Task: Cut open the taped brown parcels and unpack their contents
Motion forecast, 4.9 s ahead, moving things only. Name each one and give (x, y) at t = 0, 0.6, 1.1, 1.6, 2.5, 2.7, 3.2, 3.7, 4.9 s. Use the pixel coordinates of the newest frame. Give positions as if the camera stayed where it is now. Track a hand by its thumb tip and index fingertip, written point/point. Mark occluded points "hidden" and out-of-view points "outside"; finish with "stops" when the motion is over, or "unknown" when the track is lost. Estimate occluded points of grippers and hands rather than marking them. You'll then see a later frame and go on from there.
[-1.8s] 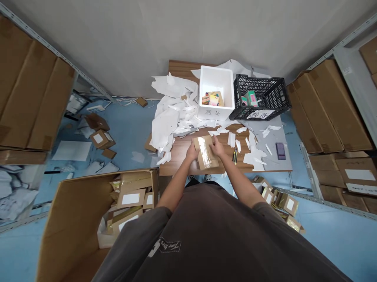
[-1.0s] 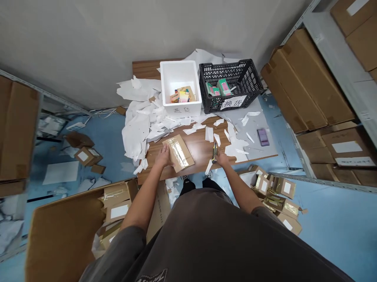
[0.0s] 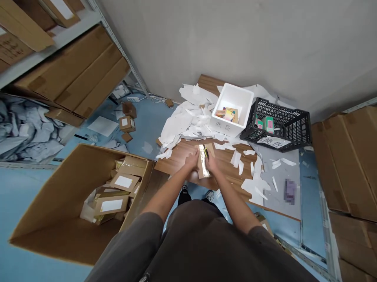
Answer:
yellow and black utility knife: (206, 153) (201, 152) (209, 174) (211, 185) (223, 162) (226, 169) (223, 177) (222, 184) (243, 185)
left hand: (199, 172)/(200, 149) (199, 173)/(203, 151) (200, 172)/(202, 150) (198, 172)/(201, 150) (206, 175)/(210, 170) (203, 179)/(209, 170) (203, 180)/(209, 170) (205, 181)/(211, 168) (208, 172)/(211, 161)
right hand: (204, 159)/(207, 149) (202, 162)/(206, 150) (206, 184)/(209, 176) (213, 195)/(211, 183) (215, 168)/(223, 160) (222, 170)/(222, 167) (220, 177)/(223, 182) (219, 184)/(222, 194) (234, 185)/(238, 185)

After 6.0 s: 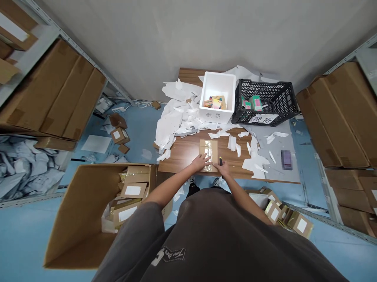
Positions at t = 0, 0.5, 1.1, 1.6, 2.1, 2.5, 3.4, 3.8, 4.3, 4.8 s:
small taped brown cardboard parcel: (209, 154) (201, 151) (202, 153) (200, 154) (200, 154) (200, 154) (201, 152) (203, 151) (210, 159) (204, 153)
yellow and black utility knife: (220, 145) (217, 148) (219, 160) (218, 166) (220, 163) (218, 164) (220, 155) (222, 150) (224, 165) (215, 159)
left hand: (204, 166)/(212, 164) (206, 168)/(208, 157) (207, 169)/(209, 156) (208, 168)/(209, 156) (209, 160)/(208, 145) (207, 158)/(208, 147) (205, 158)/(201, 148) (199, 152)/(194, 145) (209, 166)/(201, 155) unknown

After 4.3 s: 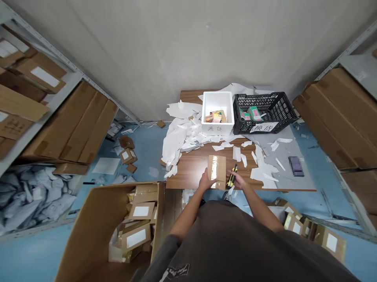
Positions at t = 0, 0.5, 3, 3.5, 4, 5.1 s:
small taped brown cardboard parcel: (217, 172) (211, 166) (207, 163) (208, 163) (208, 161) (205, 167)
yellow and black utility knife: (232, 176) (222, 171) hidden (216, 179) hidden (223, 169)
right hand: (228, 169)/(225, 170) (219, 168)/(216, 164) unknown

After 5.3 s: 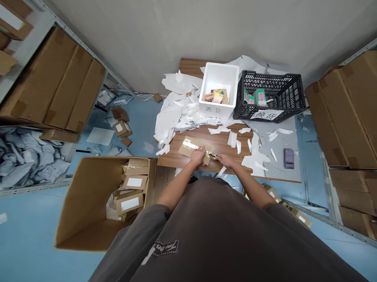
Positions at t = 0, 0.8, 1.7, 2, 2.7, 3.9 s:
yellow and black utility knife: (214, 157) (214, 153) (219, 163) (213, 159) hidden (217, 151)
left hand: (202, 165)/(205, 152) (202, 164)/(206, 155) (205, 154)/(205, 141) (205, 155)/(204, 142) (201, 150)/(195, 140) (202, 159)/(206, 155)

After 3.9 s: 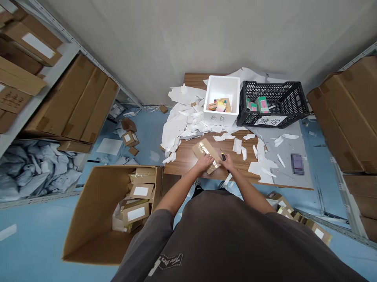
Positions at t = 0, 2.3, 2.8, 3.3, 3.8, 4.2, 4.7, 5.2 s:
small taped brown cardboard parcel: (207, 155) (201, 159) (201, 159) (201, 158) (202, 160) (200, 160) (200, 160) (198, 153)
yellow and black utility knife: (223, 157) (220, 164) (222, 166) (224, 167) (231, 165) (233, 172) (241, 164) (239, 167)
left hand: (209, 166)/(212, 162) (207, 174)/(210, 160) (209, 173)/(210, 159) (209, 162)/(206, 149) (208, 160)/(207, 152) (207, 160)/(205, 152) (207, 159)/(203, 150) (194, 154)/(191, 149)
right hand: (216, 160)/(222, 156) (217, 165)/(224, 168) unknown

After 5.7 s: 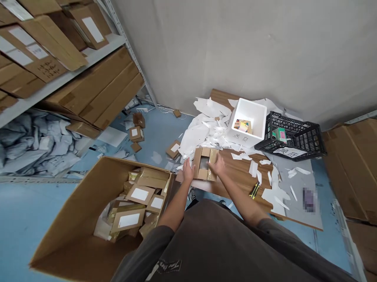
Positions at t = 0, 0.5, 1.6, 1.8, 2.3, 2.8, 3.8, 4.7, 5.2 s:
translucent bubble wrap bag: hidden (209, 163) (201, 169) (200, 169) (201, 171) (200, 168) (229, 170) (219, 169) (220, 169)
left hand: (193, 165)/(189, 157) (208, 169)/(205, 169) (200, 183)/(199, 183) (200, 183)/(199, 183) (199, 182)/(199, 183) (198, 181)/(196, 180) (237, 189)/(238, 187) (211, 169)/(209, 170) (235, 183)/(235, 179)
right hand: (209, 162)/(218, 153) (222, 169)/(221, 169) (202, 160)/(200, 156) (202, 167)/(199, 158) (201, 167)/(198, 158) (203, 164)/(200, 162) (233, 173)/(233, 166) (238, 183)/(239, 179) (236, 184)/(241, 180)

